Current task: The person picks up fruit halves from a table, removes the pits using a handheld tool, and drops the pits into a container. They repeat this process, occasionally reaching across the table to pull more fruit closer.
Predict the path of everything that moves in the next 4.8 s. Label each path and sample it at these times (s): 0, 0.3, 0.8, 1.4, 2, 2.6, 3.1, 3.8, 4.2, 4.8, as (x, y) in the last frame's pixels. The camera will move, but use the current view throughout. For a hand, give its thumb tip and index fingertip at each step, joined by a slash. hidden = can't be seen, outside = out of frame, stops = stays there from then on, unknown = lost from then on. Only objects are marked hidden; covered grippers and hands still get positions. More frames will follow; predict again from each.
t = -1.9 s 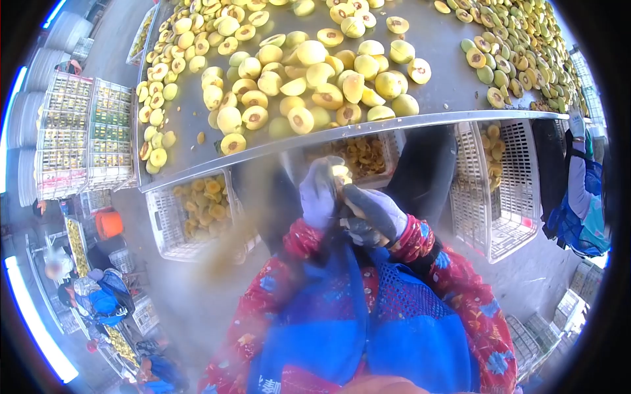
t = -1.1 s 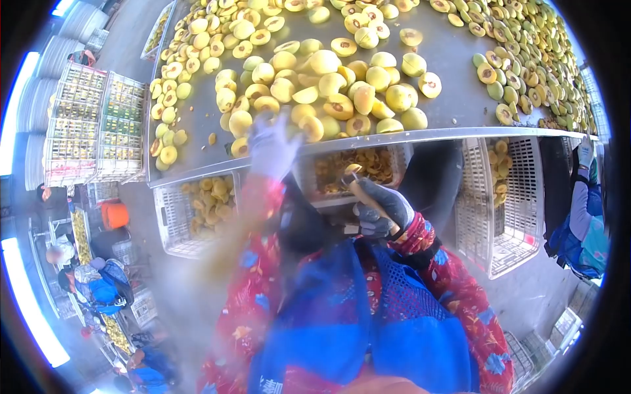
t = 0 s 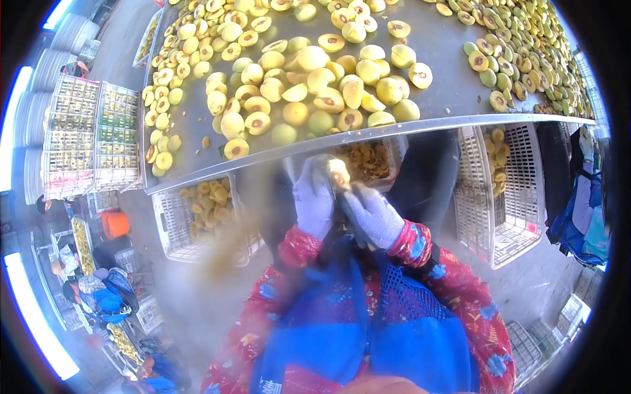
wooden-handled pitting tool: (349, 192) (356, 207) (378, 184) (371, 191) (341, 193) (353, 205) (363, 187) (373, 171) (339, 190) (347, 206)
yellow fruit half: (337, 171) (341, 177) (233, 192) hidden hidden hidden hidden hidden hidden hidden
greenish fruit half: (283, 135) (283, 135) (283, 135) (278, 125) (329, 174) (341, 177) (307, 174) hidden hidden hidden
yellow fruit half: (237, 149) (237, 149) (237, 149) (237, 149) (237, 149) (237, 149) (237, 149) (260, 136) (316, 177) (333, 180)
left hand: (317, 164)/(327, 161) (330, 170)/(337, 162) (227, 180)/(214, 180) (280, 135)/(271, 127) (310, 164)/(317, 151) (323, 166)/(337, 165) (288, 167)/(286, 159) (259, 139)/(245, 130) (314, 178)/(307, 156) (309, 169)/(327, 167)
right hand: (343, 194)/(344, 205) (355, 189)/(352, 213) (380, 165)/(368, 184) (371, 172)/(355, 191) (334, 204)/(343, 199) (352, 189)/(351, 212) (368, 169)/(352, 190) (370, 154)/(360, 168) (338, 200)/(342, 193) (348, 190)/(343, 214)

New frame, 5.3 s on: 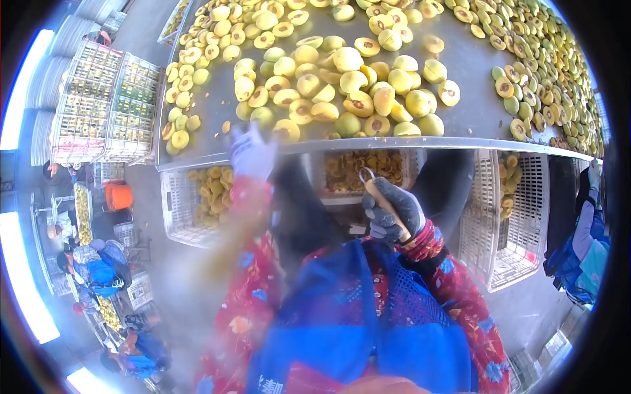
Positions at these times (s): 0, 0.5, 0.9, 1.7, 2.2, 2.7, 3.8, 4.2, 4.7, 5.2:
wooden-handled pitting tool: (382, 201) (354, 178) (360, 191) (371, 207) (387, 192) (397, 189) (372, 217) (392, 194) (392, 202) (392, 166)
yellow fruit half: (286, 131) (325, 149) (348, 172) (357, 178) hidden hidden hidden hidden hidden hidden
yellow fruit half: (301, 111) (301, 111) (301, 111) (301, 111) (301, 111) (317, 115) (366, 177) (302, 170) hidden hidden
yellow fruit half: (324, 111) (324, 111) (324, 111) (324, 111) (324, 111) (324, 111) (324, 111) (324, 111) (327, 118) (377, 164)
left hand: (274, 137)/(252, 125) (322, 167)/(313, 135) (332, 163)/(335, 155) (342, 172)/(350, 164) (274, 124)/(254, 119) (305, 126)/(300, 114) (346, 173)/(349, 162) (284, 164)/(275, 157) (334, 126)/(314, 107) (363, 168)/(362, 154)
right hand: (385, 180)/(373, 203) (355, 188)/(353, 188) (354, 201)/(362, 201) (377, 192)/(370, 208) (391, 174)/(367, 169) (398, 168)/(381, 181) (365, 196)/(359, 216) (396, 177)/(387, 196) (393, 180)/(382, 200) (380, 170)/(389, 157)

